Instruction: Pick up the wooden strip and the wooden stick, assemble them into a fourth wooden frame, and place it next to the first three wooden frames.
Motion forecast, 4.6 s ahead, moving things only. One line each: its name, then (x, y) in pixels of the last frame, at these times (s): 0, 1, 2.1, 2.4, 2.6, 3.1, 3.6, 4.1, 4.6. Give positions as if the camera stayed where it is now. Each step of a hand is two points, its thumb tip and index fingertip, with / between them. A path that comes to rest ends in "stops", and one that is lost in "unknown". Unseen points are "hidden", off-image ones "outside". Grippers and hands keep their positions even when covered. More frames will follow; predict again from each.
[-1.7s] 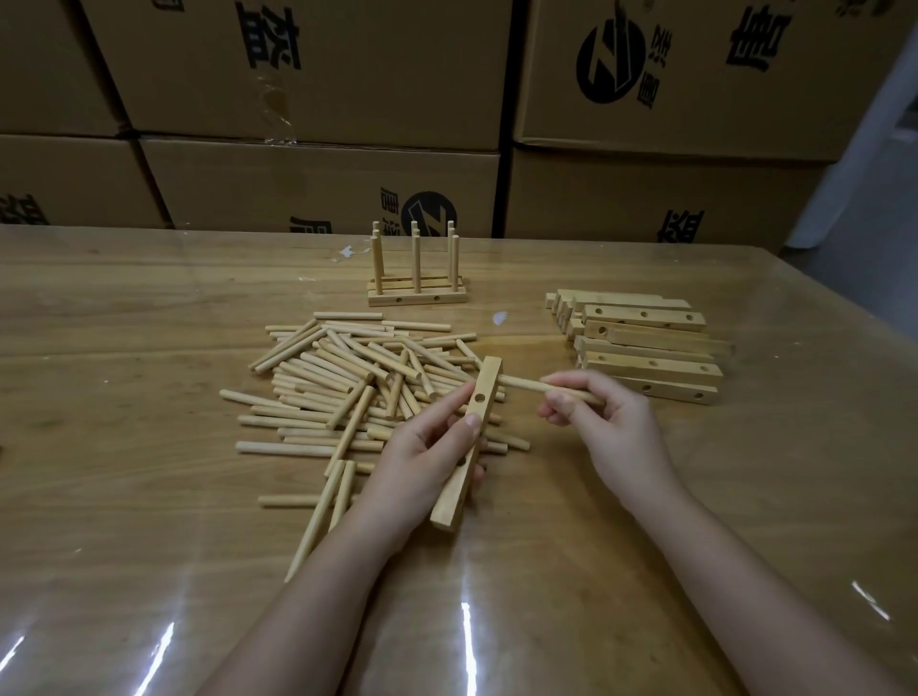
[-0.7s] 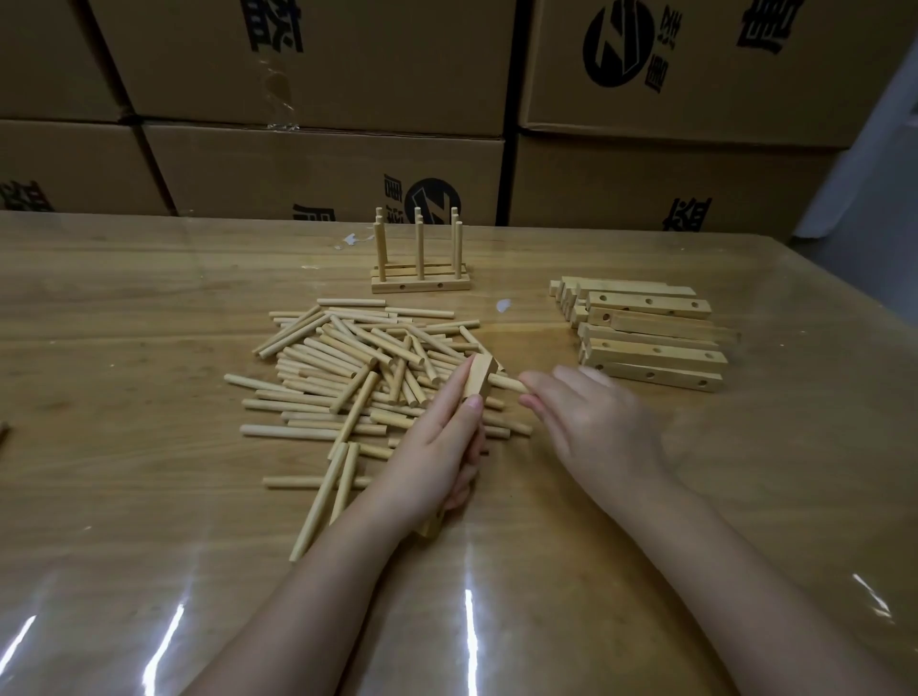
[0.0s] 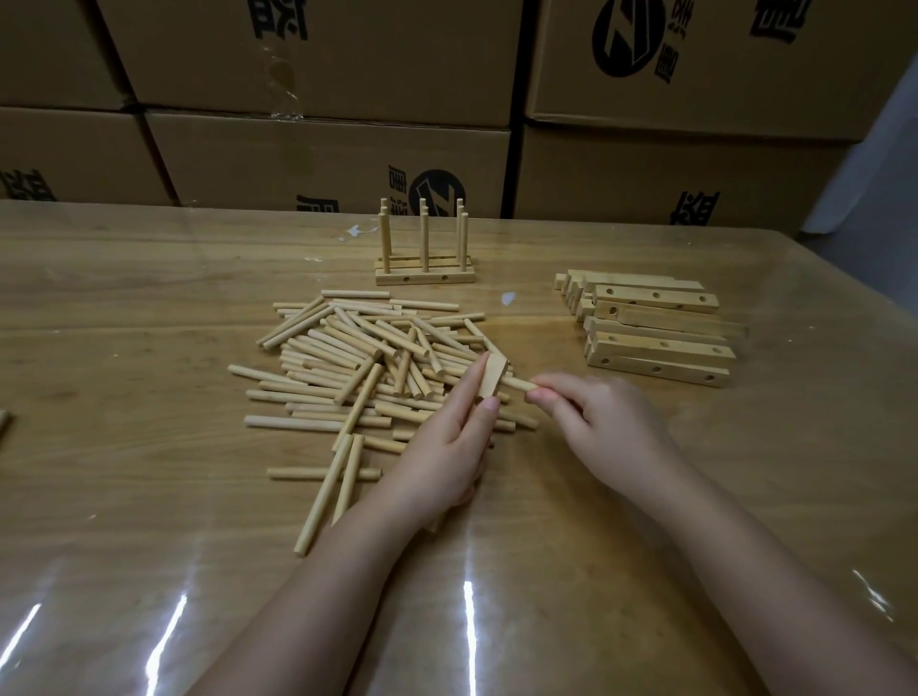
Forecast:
wooden strip with holes: (465, 441) (465, 439) (476, 444) (466, 437) (465, 439) (468, 442) (451, 426) (436, 413) (426, 408)
round wooden stick: (546, 392) (543, 392) (555, 401) (541, 387) (540, 389) (545, 398) (514, 358) (466, 313) (451, 306)
left hand: (499, 396)/(494, 344) (495, 390)/(486, 347) (508, 401)/(496, 350) (489, 390)/(484, 347) (487, 389)/(480, 346) (501, 395)/(489, 351) (455, 374)/(453, 334) (430, 363)/(469, 374) (421, 356)/(453, 364)
right hand: (529, 389)/(514, 380) (523, 396)/(531, 390) (517, 387)/(510, 400) (522, 385)/(534, 388) (520, 386)/(528, 398) (518, 383)/(523, 390) (567, 352)/(573, 321) (495, 421)/(495, 378) (496, 427)/(493, 405)

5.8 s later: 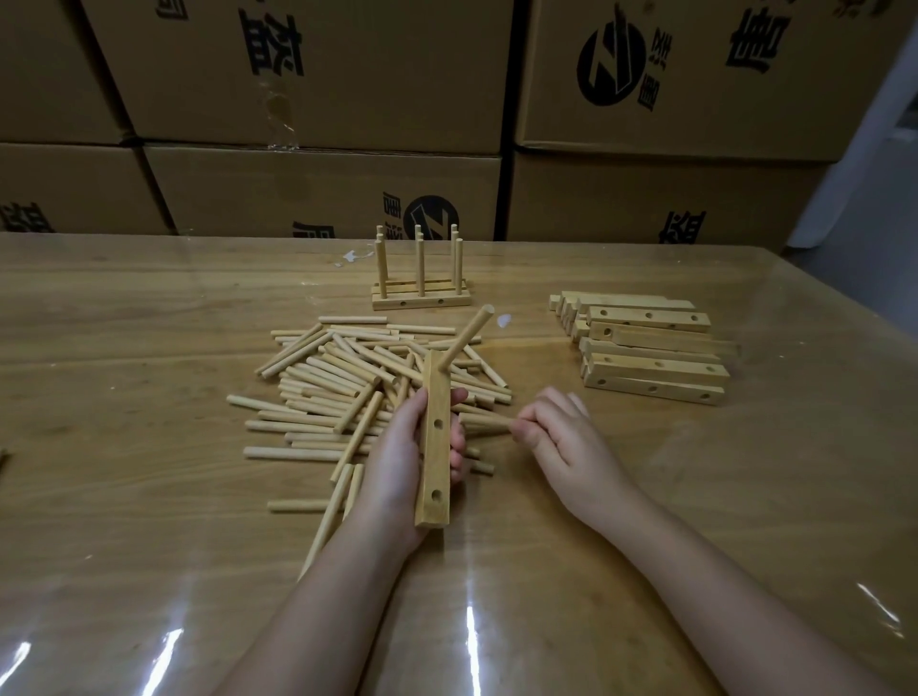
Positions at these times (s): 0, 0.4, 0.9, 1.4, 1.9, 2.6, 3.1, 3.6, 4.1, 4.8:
wooden strip with holes: (436, 439) (437, 439) (436, 437) (442, 439) (443, 442) (449, 442) (455, 444) (455, 442) (469, 453) (471, 460)
round wooden stick: (465, 337) (477, 340) (486, 346) (504, 353) (507, 361) (514, 369) (525, 376) (519, 366) (541, 389) (545, 398)
round wooden stick: (502, 422) (508, 428) (502, 446) (496, 446) (501, 442) (508, 436) (513, 443) (516, 434) (539, 456) (540, 464)
left hand: (430, 384)/(473, 396) (433, 386)/(476, 396) (428, 382)/(470, 391) (444, 380)/(481, 398) (446, 386)/(474, 402) (452, 390)/(478, 400) (460, 393)/(488, 405) (458, 391)/(489, 401) (480, 400)/(482, 378) (484, 410)/(483, 376)
right hand: (509, 422)/(509, 437) (498, 435)/(479, 423) (488, 445)/(476, 440) (486, 444)/(473, 436) (491, 442)/(489, 448) (502, 430)/(496, 438) (503, 451)/(498, 450) (524, 416)/(516, 380) (551, 398)/(542, 377) (557, 394)/(543, 415)

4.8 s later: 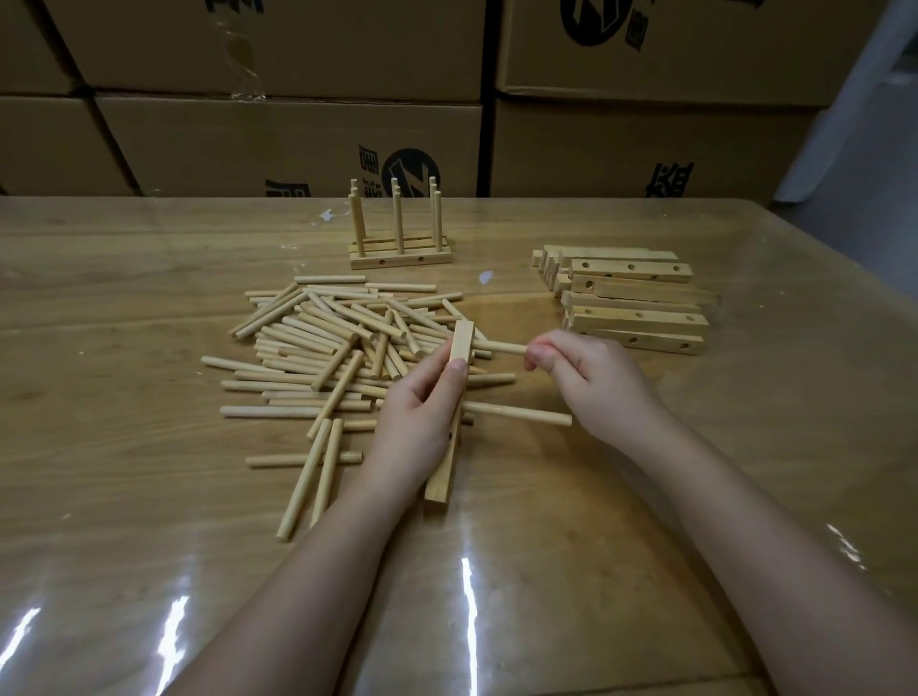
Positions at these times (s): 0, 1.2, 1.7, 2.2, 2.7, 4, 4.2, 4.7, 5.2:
wooden strip with holes: (450, 412) hidden hidden (407, 380) (408, 382) (389, 380) (393, 381) (399, 381) (405, 381)
round wooden stick: (524, 349) hidden hidden (410, 280) (414, 282) (427, 289) (436, 294) (450, 302) (463, 308)
round wooden stick: (518, 412) hidden hidden (431, 331) (433, 329) (442, 347) (449, 352) (460, 363) (468, 370)
round wooden stick: (304, 479) hidden hidden (461, 384) (480, 385) (462, 444) (466, 435) (468, 433) (473, 442)

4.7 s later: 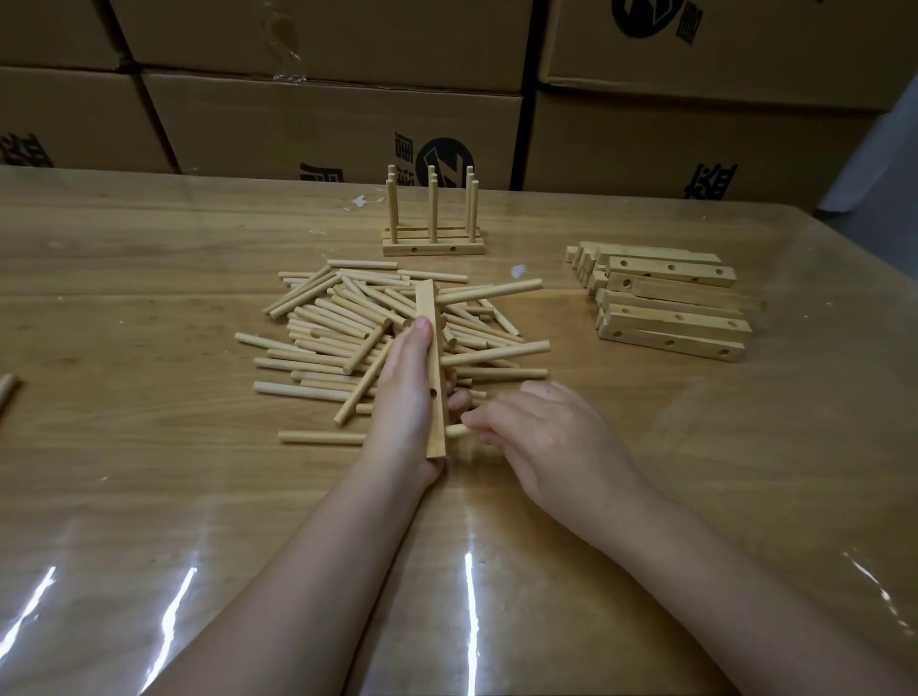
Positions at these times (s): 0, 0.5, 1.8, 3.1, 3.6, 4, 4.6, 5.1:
wooden strip with holes: (432, 369) (439, 369) (435, 368) (461, 379) (468, 380) (475, 386) (486, 396) (465, 342)
round wooden stick: (489, 291) (502, 299) (496, 293) (534, 310) (543, 315) (554, 323) (563, 335) (449, 247)
round wooden stick: (495, 354) (503, 362) (499, 356) (525, 376) (534, 380) (544, 389) (555, 401) (504, 293)
round wooden stick: (498, 426) (502, 436) (500, 428) (527, 452) (530, 457) (534, 466) (546, 477) (560, 338)
left hand: (425, 317)/(451, 335) (437, 317)/(459, 334) (434, 318)/(452, 338) (466, 328)/(490, 346) (477, 331)/(496, 333) (486, 332)/(505, 333) (497, 344)/(527, 344) (447, 319)/(458, 311)
right hand: (482, 424)/(470, 428) (481, 440)/(468, 434) (491, 423)/(484, 420) (534, 377)/(518, 371) (534, 379)/(512, 372) (592, 341)/(588, 309) (597, 340)/(583, 335) (590, 354)/(567, 350)

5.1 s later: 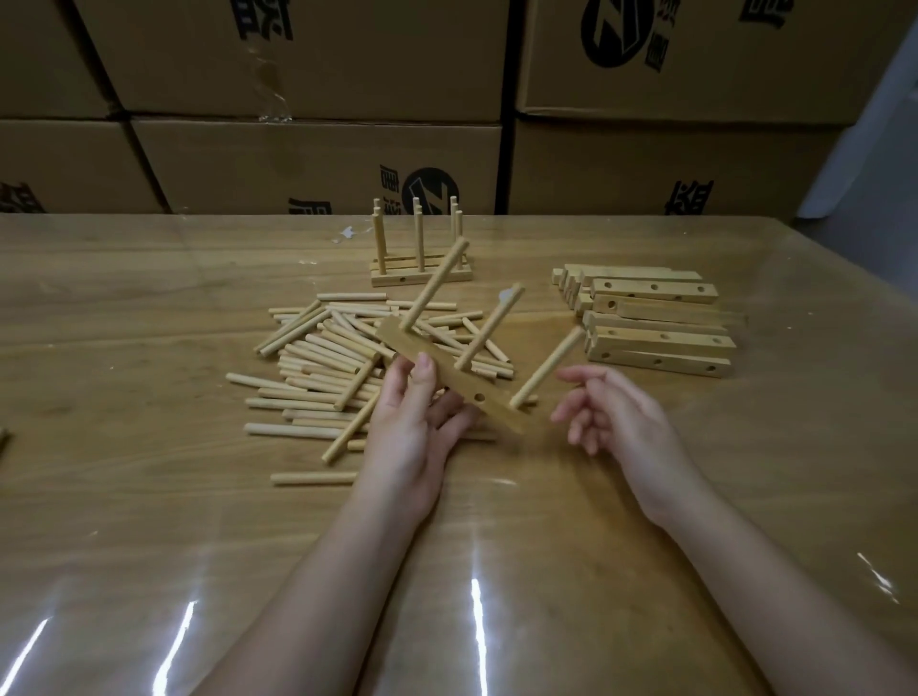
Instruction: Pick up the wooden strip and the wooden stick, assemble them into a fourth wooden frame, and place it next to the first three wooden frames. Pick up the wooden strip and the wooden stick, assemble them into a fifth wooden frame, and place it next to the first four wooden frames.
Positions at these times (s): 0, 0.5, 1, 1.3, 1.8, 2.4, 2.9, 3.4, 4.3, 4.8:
wooden strip with holes: (453, 376) (476, 370) (495, 374) (492, 382) (486, 377) (433, 290) (420, 285) (418, 282) (419, 271) (419, 271)
round wooden stick: (433, 284) (411, 301) (442, 307) (445, 312) (435, 319) (391, 245) (379, 250) (378, 245) (381, 235) (380, 235)
round wooden stick: (489, 326) (479, 306) (504, 314) (509, 325) (499, 324) (435, 248) (421, 250) (419, 245) (420, 236) (420, 236)
round wooden stick: (546, 367) (548, 310) (569, 319) (575, 335) (559, 327) (479, 249) (462, 248) (459, 244) (459, 236) (457, 237)
left hand: (434, 354)/(445, 344) (451, 365)/(456, 356) (447, 365)/(466, 364) (445, 367)/(462, 364) (453, 377)/(465, 371) (481, 392)/(484, 375) (484, 399)/(490, 378) stops
right hand: (577, 381)/(554, 378) (549, 395)/(559, 366) (565, 376)/(564, 366) (558, 394)/(561, 374) (549, 381)/(547, 356) (480, 288)/(483, 276) (463, 282)/(471, 270) (459, 282)/(470, 271) (459, 269)/(469, 262) (460, 269)/(472, 269)

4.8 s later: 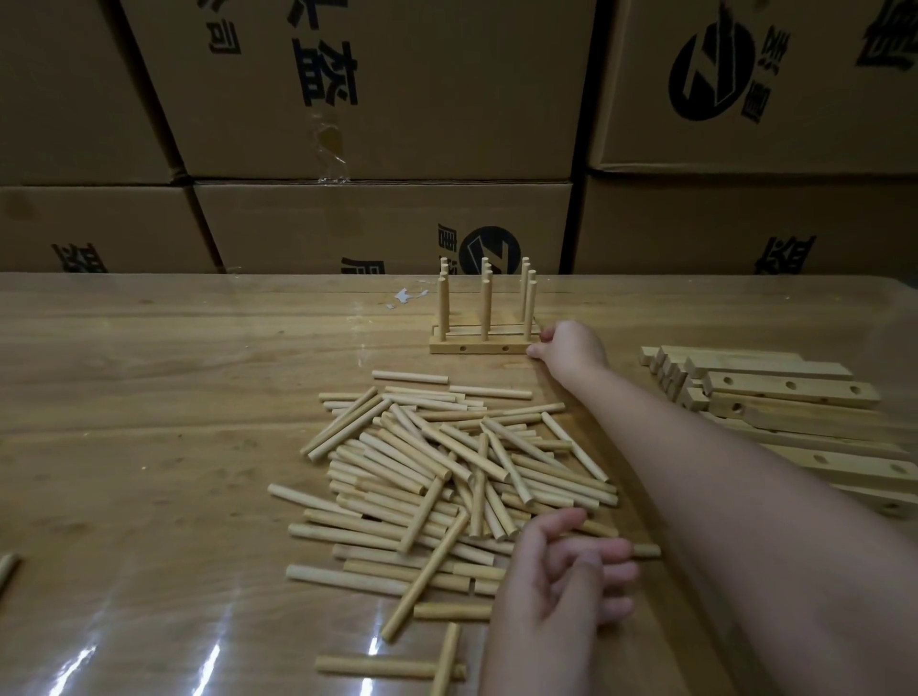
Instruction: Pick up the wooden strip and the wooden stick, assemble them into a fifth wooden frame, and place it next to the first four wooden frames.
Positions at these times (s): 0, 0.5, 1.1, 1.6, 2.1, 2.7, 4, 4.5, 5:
wooden strip with holes: (842, 464) (842, 464) (834, 470) (837, 486) (819, 497) (638, 550) (596, 535) (587, 525) (580, 516)
round wooden stick: (445, 667) (445, 667) (445, 667) (445, 667) (445, 667) (445, 667) (445, 667) (495, 559) (542, 456)
left hand: (592, 551)/(600, 518) (588, 547)/(599, 519) (594, 547)/(613, 534) (592, 550)/(610, 529) (596, 550)/(613, 532) (598, 539)/(623, 534) (593, 552)/(592, 515) unknown
right hand: (530, 344)/(542, 342) (587, 389)/(579, 378) (790, 488)/(780, 456) (783, 497)/(785, 453) (761, 508)/(752, 470) (615, 568)/(596, 517) (609, 611)/(586, 565) unknown

